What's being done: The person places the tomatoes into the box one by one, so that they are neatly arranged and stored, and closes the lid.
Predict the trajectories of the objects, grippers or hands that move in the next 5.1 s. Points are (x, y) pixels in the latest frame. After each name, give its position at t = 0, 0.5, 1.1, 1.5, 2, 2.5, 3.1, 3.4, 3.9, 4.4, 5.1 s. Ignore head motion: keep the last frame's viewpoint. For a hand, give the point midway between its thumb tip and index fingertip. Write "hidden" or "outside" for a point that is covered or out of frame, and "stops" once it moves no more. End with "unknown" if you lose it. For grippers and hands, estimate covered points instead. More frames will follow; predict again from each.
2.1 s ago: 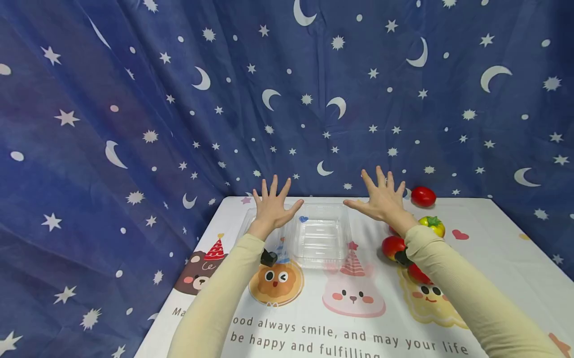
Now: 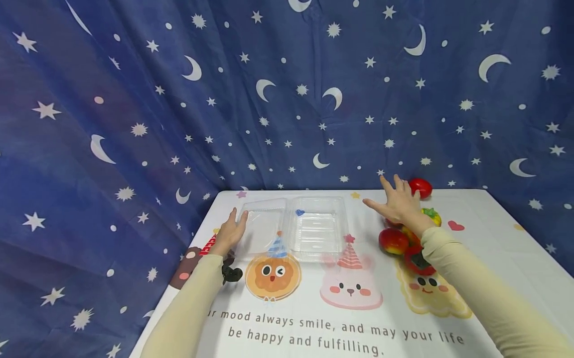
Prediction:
red and yellow tomato: hidden (394, 215) (394, 215) (391, 215) (387, 215) (384, 204) (358, 189) (340, 188) (322, 198) (312, 208) (310, 212)
left hand: (239, 210) (237, 214) (232, 216) (231, 219) (232, 220) (238, 221) stops
right hand: (372, 190) (397, 200) (398, 201) (397, 204) (387, 209) (383, 199) (358, 185) (339, 184) (321, 194) (311, 204) (309, 207)

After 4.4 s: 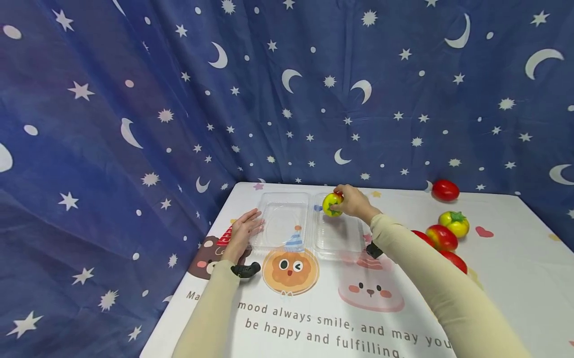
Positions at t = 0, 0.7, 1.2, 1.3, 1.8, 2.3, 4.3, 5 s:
red and yellow tomato: (453, 224) (453, 224) (453, 224) (453, 224) (453, 224) hidden (452, 215) (418, 195)
right hand: (332, 201) (329, 204) (328, 203) (329, 202) (344, 192) (407, 189) (455, 207) (419, 190)

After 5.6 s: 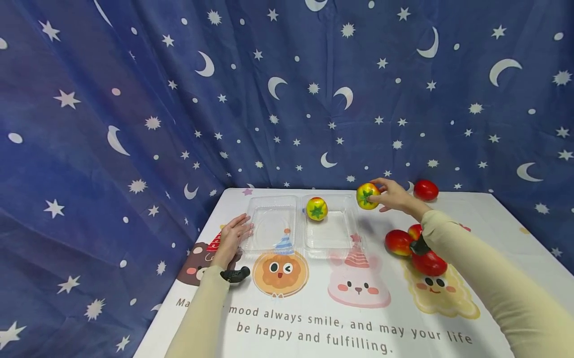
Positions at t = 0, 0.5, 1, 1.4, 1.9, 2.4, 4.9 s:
red and yellow tomato: (368, 196) (347, 199) (342, 205) (341, 207) stops
right hand: (367, 192) (349, 195) (343, 202) (342, 204) (339, 206) (345, 197) (429, 193)

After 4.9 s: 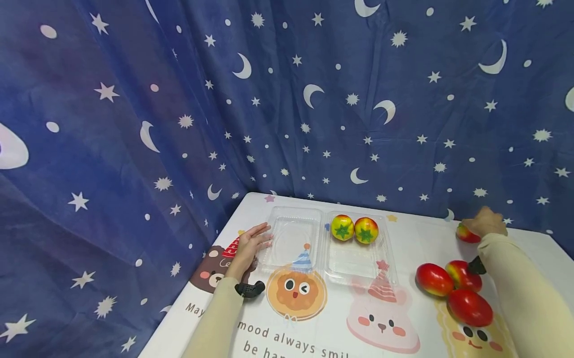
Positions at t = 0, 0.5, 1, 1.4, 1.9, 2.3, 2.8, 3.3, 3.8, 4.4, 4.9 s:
red and yellow tomato: (469, 232) (463, 228) (457, 225) (452, 222) (427, 213) (415, 212) (395, 215) (373, 219) (357, 229) (346, 238) (343, 243)

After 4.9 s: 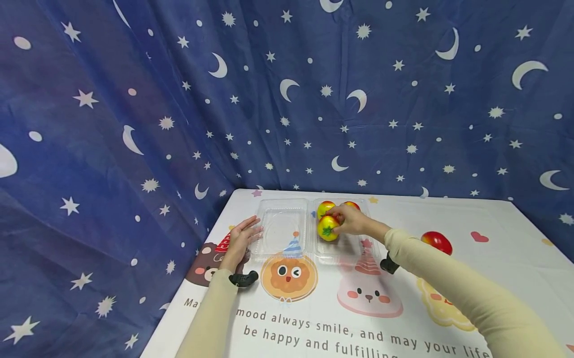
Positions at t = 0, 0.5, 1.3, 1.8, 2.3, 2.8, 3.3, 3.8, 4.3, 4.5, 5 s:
red and yellow tomato: (434, 243) (434, 243) (434, 243) (434, 243) (434, 243) (434, 243) (440, 242) (442, 241) (450, 243) stops
right hand: (328, 223) (336, 220) (331, 223) (330, 222) (352, 214) (408, 223) (434, 236) (439, 236) (446, 238) stops

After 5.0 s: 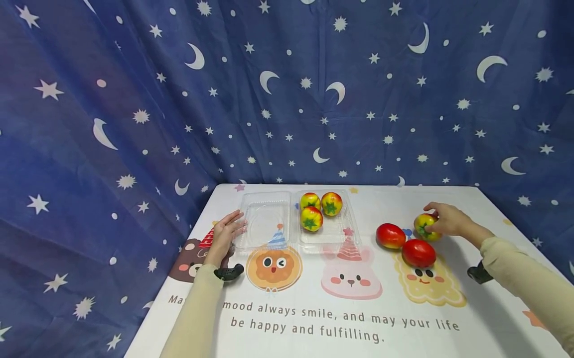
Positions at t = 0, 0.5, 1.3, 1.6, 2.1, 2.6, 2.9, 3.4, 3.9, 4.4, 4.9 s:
red and yellow tomato: (428, 227) (420, 211) (376, 202) (358, 205) (343, 209) (338, 216) (336, 217) stops
right hand: (423, 221) (417, 208) (377, 199) (360, 201) (344, 205) (339, 211) stops

